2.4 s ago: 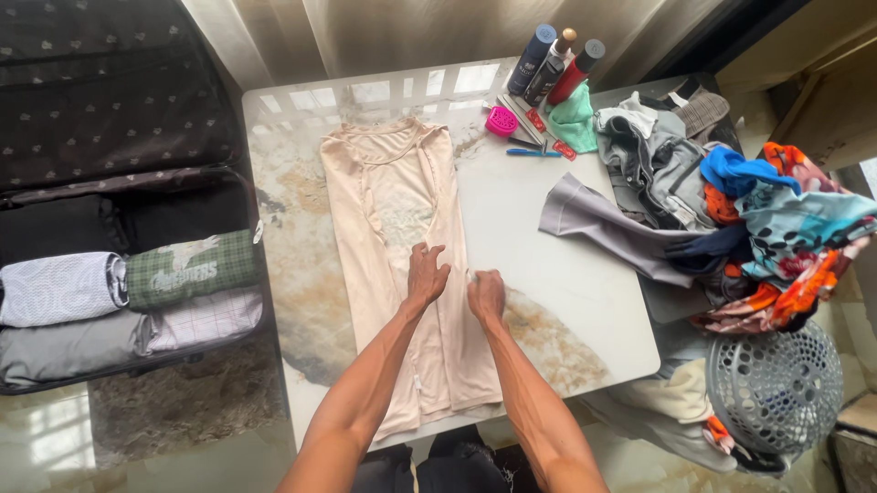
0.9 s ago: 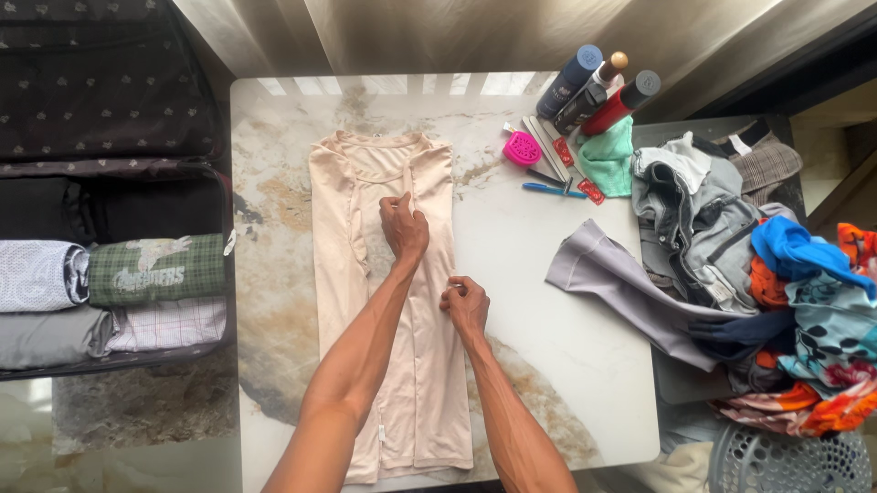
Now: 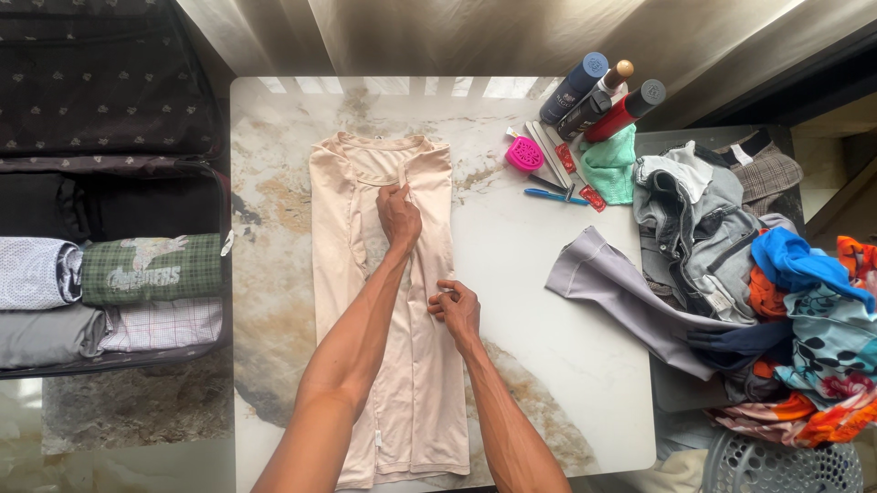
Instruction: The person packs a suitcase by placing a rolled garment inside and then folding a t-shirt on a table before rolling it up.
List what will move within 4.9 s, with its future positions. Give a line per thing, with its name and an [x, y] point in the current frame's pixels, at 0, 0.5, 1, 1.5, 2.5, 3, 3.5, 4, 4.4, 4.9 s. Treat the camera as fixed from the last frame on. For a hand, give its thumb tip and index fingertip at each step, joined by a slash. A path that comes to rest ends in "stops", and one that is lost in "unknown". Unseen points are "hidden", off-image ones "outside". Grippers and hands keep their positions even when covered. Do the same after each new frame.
beige t-shirt: [388, 297] [389, 299] [385, 299] [385, 305] [386, 322] [383, 330] [383, 324] [384, 334] [380, 339] [378, 305]
left hand: [404, 203]/[407, 188] [431, 209]/[431, 201] [421, 276]/[409, 262] [395, 307]/[391, 312] [422, 434]/[421, 417] [369, 445]/[366, 442] [340, 460]/[326, 460] [345, 477]/[334, 471] outside/[336, 464] [319, 414]/[331, 413]
right hand: [443, 296]/[439, 284] [439, 302]/[436, 289] [447, 326]/[444, 315] [449, 360]/[448, 345] [445, 451]/[452, 425] [457, 453]/[477, 442] [455, 458]/[462, 455] [452, 468]/[463, 459] [452, 473]/[454, 450] [457, 419]/[454, 406]

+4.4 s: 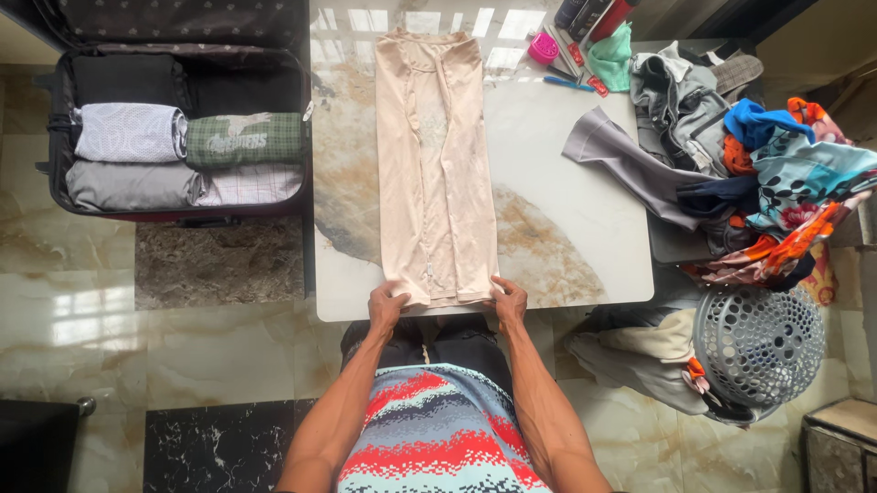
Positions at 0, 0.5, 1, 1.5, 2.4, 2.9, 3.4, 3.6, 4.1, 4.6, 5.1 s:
beige t-shirt: [433, 171] [430, 149] [430, 149] [429, 145] [432, 144] [432, 147] [435, 147] [433, 147] [435, 152] [437, 151] [431, 143]
left hand: [406, 294]/[396, 278] [380, 241]/[388, 246] [387, 239]/[386, 248] [379, 245]/[372, 236] [406, 244]/[403, 229] [396, 250]/[395, 239] [408, 271]/[400, 254] [392, 272]/[395, 260] [390, 268]/[394, 258] [390, 243]/[388, 241] [385, 219]/[380, 220]
right hand: [491, 288]/[491, 274] [494, 246]/[490, 241] [489, 235]/[492, 236] [496, 230]/[501, 225] [472, 237]/[474, 224] [480, 245]/[482, 238] [492, 258]/[489, 243] [491, 266]/[485, 252] [494, 263]/[492, 261] [500, 247]/[498, 239] [490, 223]/[493, 223]

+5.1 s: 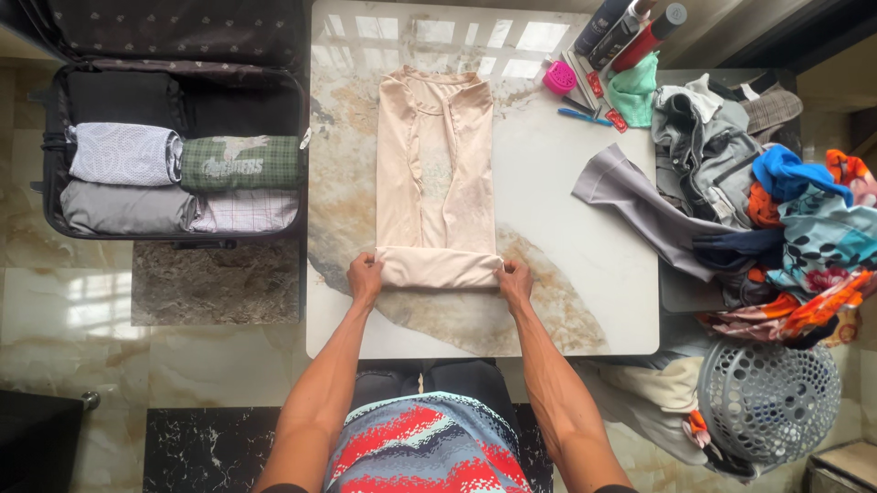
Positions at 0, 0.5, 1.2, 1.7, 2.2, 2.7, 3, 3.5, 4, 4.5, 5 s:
left hand: [384, 261]/[379, 261] [378, 253]/[373, 259] [377, 252]/[372, 258] [377, 252]/[372, 259] [415, 248]/[426, 250] [366, 246]/[367, 238] [387, 279]/[386, 262] [374, 280]/[384, 274] [379, 290]/[379, 286] [383, 238]/[381, 234] [378, 227]/[371, 232]
right hand: [494, 270]/[497, 269] [492, 250]/[497, 251] [494, 263]/[499, 263] [497, 266]/[500, 266] [460, 254]/[448, 257] [494, 241]/[494, 236] [491, 270]/[493, 255] [492, 282]/[489, 275] [505, 293]/[500, 293] [504, 245]/[504, 245] [491, 233]/[497, 227]

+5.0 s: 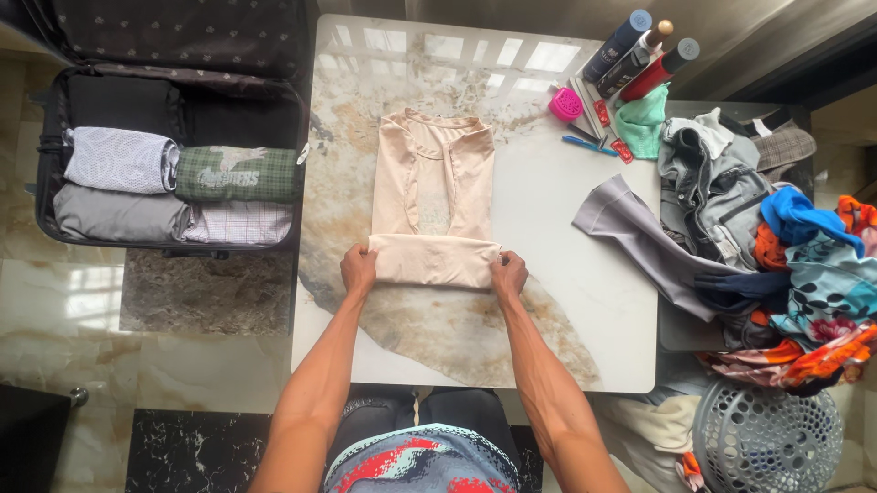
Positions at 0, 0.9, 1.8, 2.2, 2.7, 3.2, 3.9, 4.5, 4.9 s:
beige t-shirt: [434, 201] [435, 206] [435, 206] [436, 203] [433, 234] [436, 229] [434, 229] [437, 229] [440, 226]
left hand: [377, 250]/[369, 254] [373, 253]/[365, 257] [387, 266]/[381, 251] [381, 276]/[384, 269] [375, 305]/[376, 299] [384, 258]/[379, 255] [377, 248]/[371, 249] [375, 251]/[358, 252] [411, 258]/[418, 260]
right hand: [492, 261]/[499, 255] [493, 273]/[496, 268] [492, 268]/[495, 256] [488, 290]/[482, 282] [495, 319]/[487, 315] [498, 263]/[498, 260] [489, 269]/[497, 272] [505, 278]/[515, 271] [463, 266]/[463, 258]

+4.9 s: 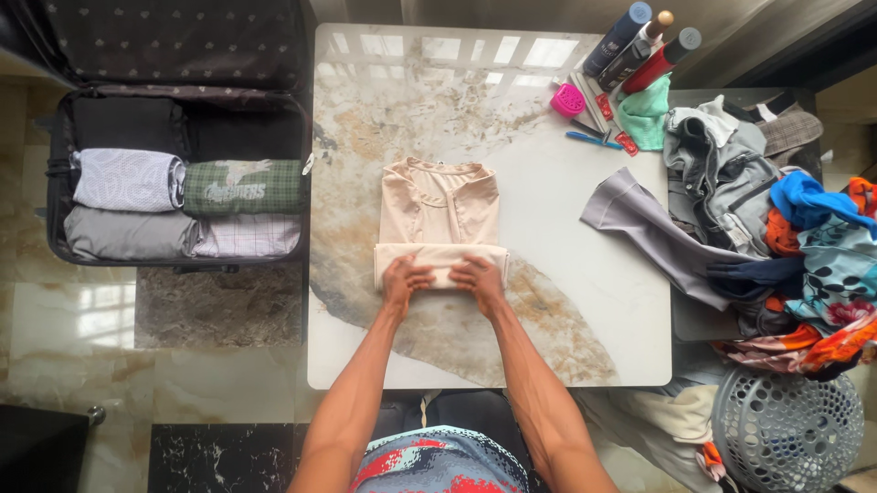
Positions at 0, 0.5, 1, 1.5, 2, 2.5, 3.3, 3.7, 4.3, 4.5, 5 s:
beige t-shirt: [440, 226] [435, 226] [435, 232] [439, 251] [439, 239] [436, 233] [438, 229] [437, 231] [433, 239] [435, 239] [436, 261]
left hand: [413, 259]/[420, 261] [390, 288]/[390, 268] [385, 283]/[389, 270] [392, 262]/[388, 261] [380, 227]/[374, 227] [377, 210]/[369, 212] [426, 233]/[414, 199] [385, 226]/[365, 204] [381, 228]/[370, 239] [381, 226]/[370, 230] [370, 246]/[382, 239]
right hand: [465, 265]/[463, 257] [488, 292]/[487, 268] [494, 291]/[486, 277] [500, 269]/[499, 266] [501, 231]/[502, 232] [498, 214]/[500, 217] [455, 227]/[463, 200] [499, 219]/[514, 203] [487, 226]/[493, 233] [485, 227]/[482, 228] [502, 248]/[492, 243]

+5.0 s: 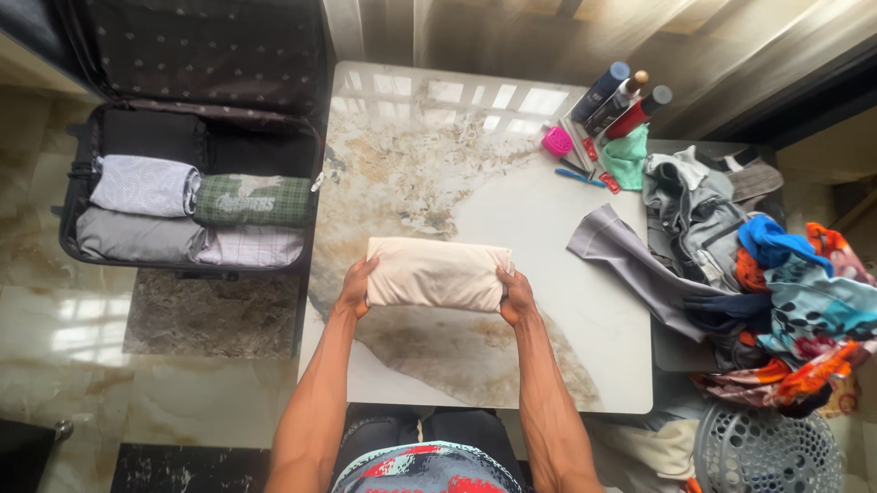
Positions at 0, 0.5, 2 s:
beige t-shirt: [437, 274] [432, 333] [289, 395]
left hand: [377, 256]/[388, 251] [358, 311]/[376, 301] [183, 380]/[212, 364]
right hand: [498, 265]/[489, 261] [512, 324]/[498, 315] [383, 390]/[372, 373]

